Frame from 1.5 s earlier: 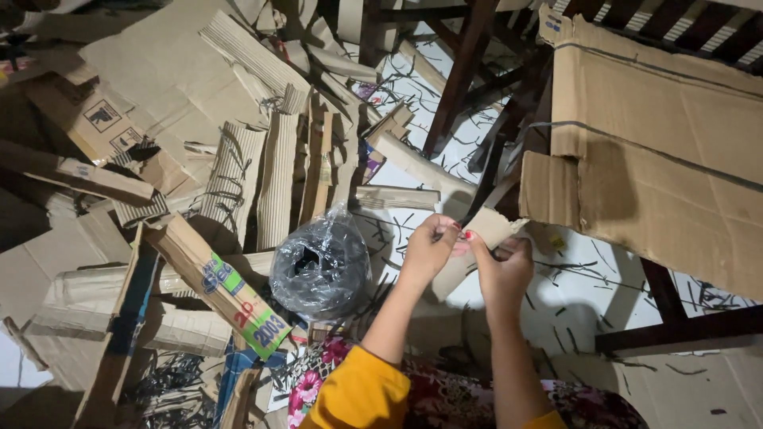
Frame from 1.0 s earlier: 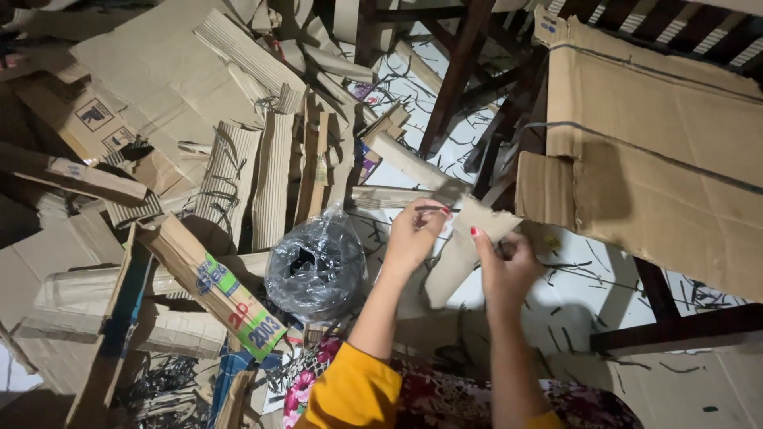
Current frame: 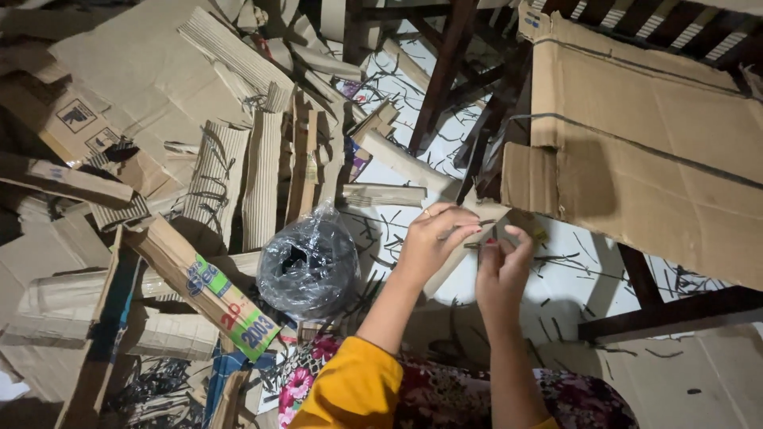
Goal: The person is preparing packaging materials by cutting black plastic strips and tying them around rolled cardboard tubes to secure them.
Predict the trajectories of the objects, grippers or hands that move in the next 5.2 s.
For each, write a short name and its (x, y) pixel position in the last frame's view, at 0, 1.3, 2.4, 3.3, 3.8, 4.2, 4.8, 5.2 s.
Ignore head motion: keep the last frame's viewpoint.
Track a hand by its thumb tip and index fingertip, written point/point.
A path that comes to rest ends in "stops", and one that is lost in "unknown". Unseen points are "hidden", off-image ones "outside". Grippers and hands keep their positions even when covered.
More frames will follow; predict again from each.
rolled cardboard sleeve: (467, 244) (462, 231) (441, 223) stops
black plastic strip: (479, 234) (466, 222) (468, 220) stops
left hand: (478, 228)/(477, 221) (461, 228)/(472, 219) (452, 226)/(450, 227) (455, 203)/(454, 209) (470, 210)/(460, 205) (461, 208)/(461, 211) (463, 207)/(459, 219) (461, 203)/(457, 218)
right hand: (486, 247)/(505, 228) (466, 221)/(475, 222) (485, 227)/(479, 227) (499, 223)/(492, 238) (490, 216)/(485, 224) (468, 225)/(463, 234) (474, 216)/(486, 211) (474, 223)/(475, 219)

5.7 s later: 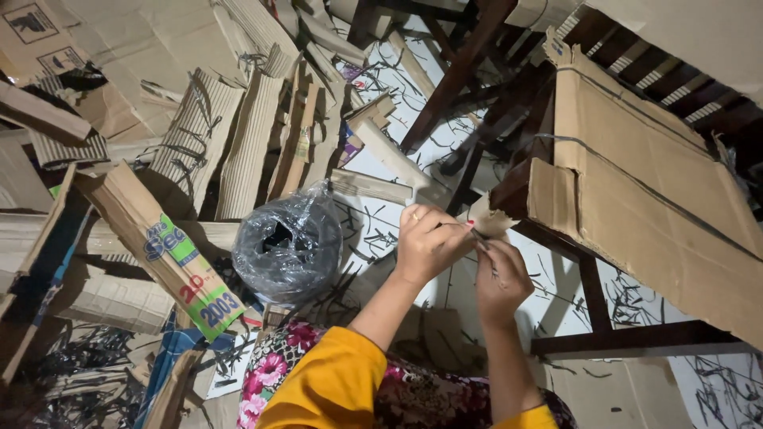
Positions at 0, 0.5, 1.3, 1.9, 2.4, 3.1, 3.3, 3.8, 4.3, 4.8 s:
black plastic strip: (477, 236) (474, 226) (472, 228) (463, 232) (458, 230) stops
black plastic strip: hidden hidden hidden hidden hidden hidden hidden (442, 310) (433, 274) (430, 273)
left hand: (470, 218)/(464, 232) (472, 219)/(469, 229) (472, 226)/(464, 227) (457, 233)/(458, 227) (439, 217)/(448, 218) (397, 289)/(390, 287) (396, 291)/(388, 292) (437, 307)/(440, 300) (413, 249)/(419, 253) (429, 263)/(436, 265)
right hand: (476, 241)/(480, 243) (476, 228)/(476, 231) (472, 231)/(471, 231) (463, 237)/(464, 237) (476, 230)/(482, 245) (427, 340)/(430, 337) (423, 351)/(420, 342) (443, 312)/(443, 308) (462, 309)/(459, 304) (431, 283)/(436, 271)

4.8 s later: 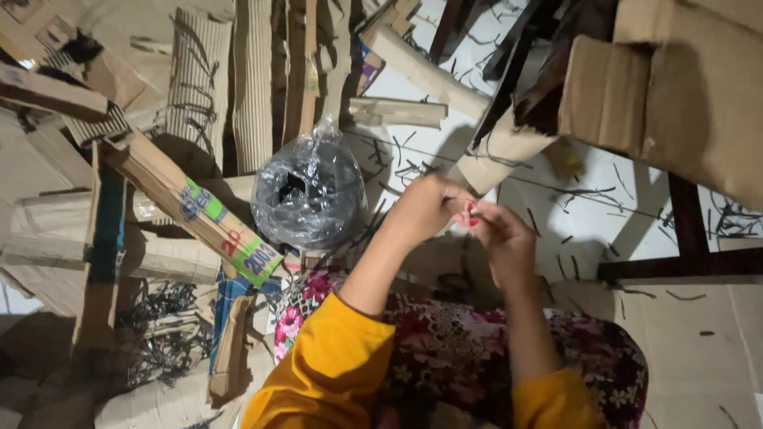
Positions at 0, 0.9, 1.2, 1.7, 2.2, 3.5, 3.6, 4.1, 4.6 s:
black plastic strip: (467, 214) (436, 182) (495, 185) (447, 169) (426, 169) (429, 188) (427, 186) (473, 203) (467, 217)
left hand: (464, 204)/(473, 206) (434, 183)/(441, 177) (441, 167)/(443, 159) (442, 142)/(456, 141) (421, 147)/(425, 137) (413, 184)/(421, 176) (409, 185)/(416, 178) (462, 219)/(461, 221) (464, 218)/(477, 208)
right hand: (471, 224)/(476, 211) (554, 221)/(557, 217) (518, 192)/(520, 190) (503, 177)/(495, 183) (491, 186)/(494, 193) (486, 187)/(481, 195) (484, 190)/(480, 192) (485, 202)/(486, 195) (470, 222)/(462, 222)

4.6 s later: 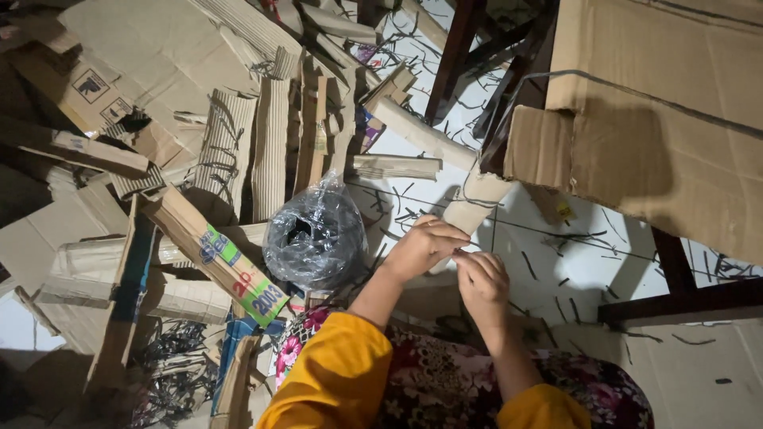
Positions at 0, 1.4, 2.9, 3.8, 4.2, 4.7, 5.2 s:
black plastic strip: (459, 251) (456, 238) (464, 231) (461, 232) (462, 233) (472, 238) (466, 233)
left hand: (458, 253)/(469, 243) (449, 240)/(450, 237) (458, 238)/(460, 232) (452, 230)/(456, 233) (456, 230)/(448, 225) (468, 233)/(454, 236) (466, 232)/(450, 231)
right hand: (461, 255)/(452, 255) (463, 239)/(458, 238) (472, 231)/(471, 236) (463, 236)/(459, 236) (472, 236)/(473, 236) (482, 229)/(486, 225) (468, 243)/(463, 245)

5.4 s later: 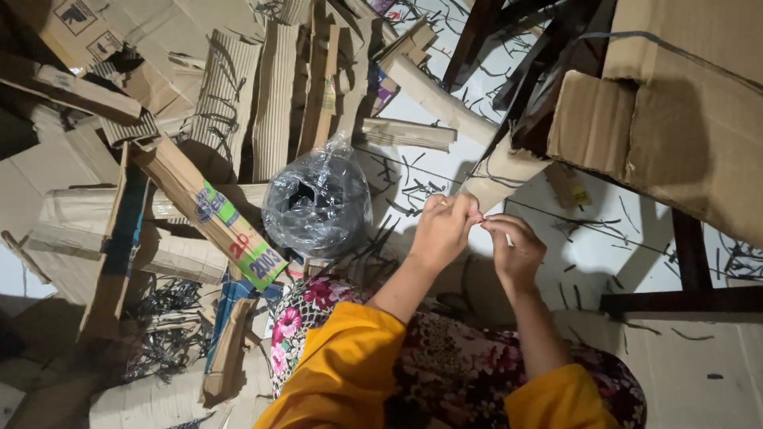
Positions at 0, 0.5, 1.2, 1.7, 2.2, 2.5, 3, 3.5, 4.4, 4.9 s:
black plastic strip: (482, 219) (479, 216) (468, 216) (471, 216) (471, 229) (464, 230) (465, 222) (465, 221) hidden hidden
black-handled scissors: hidden hidden hidden hidden (461, 303) (461, 303) (470, 296) (505, 282) (505, 280) (520, 289)
left hand: (487, 216)/(471, 213) (478, 221)/(467, 207) (472, 221)/(446, 202) (461, 218)/(451, 219) (473, 241)/(472, 232) (469, 244)/(470, 242) (465, 237)/(466, 241) (459, 234)/(459, 234) (505, 196)/(485, 170) (503, 186)/(494, 186)
right hand: (491, 221)/(483, 225) (488, 219)/(481, 219) (483, 230)/(482, 227) (501, 217)/(512, 222) (472, 246)/(487, 244) (454, 299)/(454, 291) (468, 319)/(476, 303) (527, 329)/(510, 294) (527, 313)/(501, 308) (534, 317)/(508, 313)

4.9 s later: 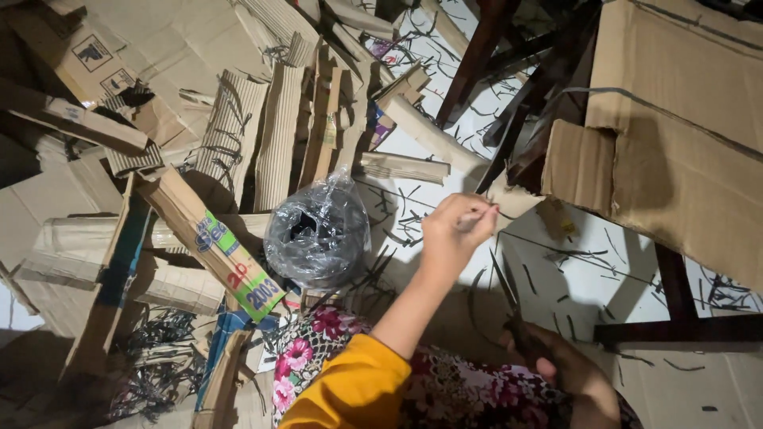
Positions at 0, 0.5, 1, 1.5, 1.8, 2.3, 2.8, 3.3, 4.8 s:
black-handled scissors: (514, 310) (499, 272) (483, 280) (454, 320) (461, 322) hidden hidden hidden hidden
black plastic strip: hidden hidden hidden hidden hidden (453, 289) (479, 283) (483, 283) (489, 257)
left hand: (494, 213)/(486, 213) (471, 227)/(468, 229) (450, 241)/(448, 236) (418, 280)/(425, 278) (414, 286)/(421, 285) (447, 290)/(439, 285) (477, 280)/(476, 267) (481, 277)/(479, 268) (482, 275)/(481, 259)
right hand: (530, 341)/(505, 337) (513, 303)/(486, 298) (507, 296)/(495, 318) (462, 337)/(462, 330) (412, 307)/(421, 309) (446, 296)/(449, 292) (473, 296)/(477, 290) (478, 292)/(488, 288) (489, 265)/(492, 259)

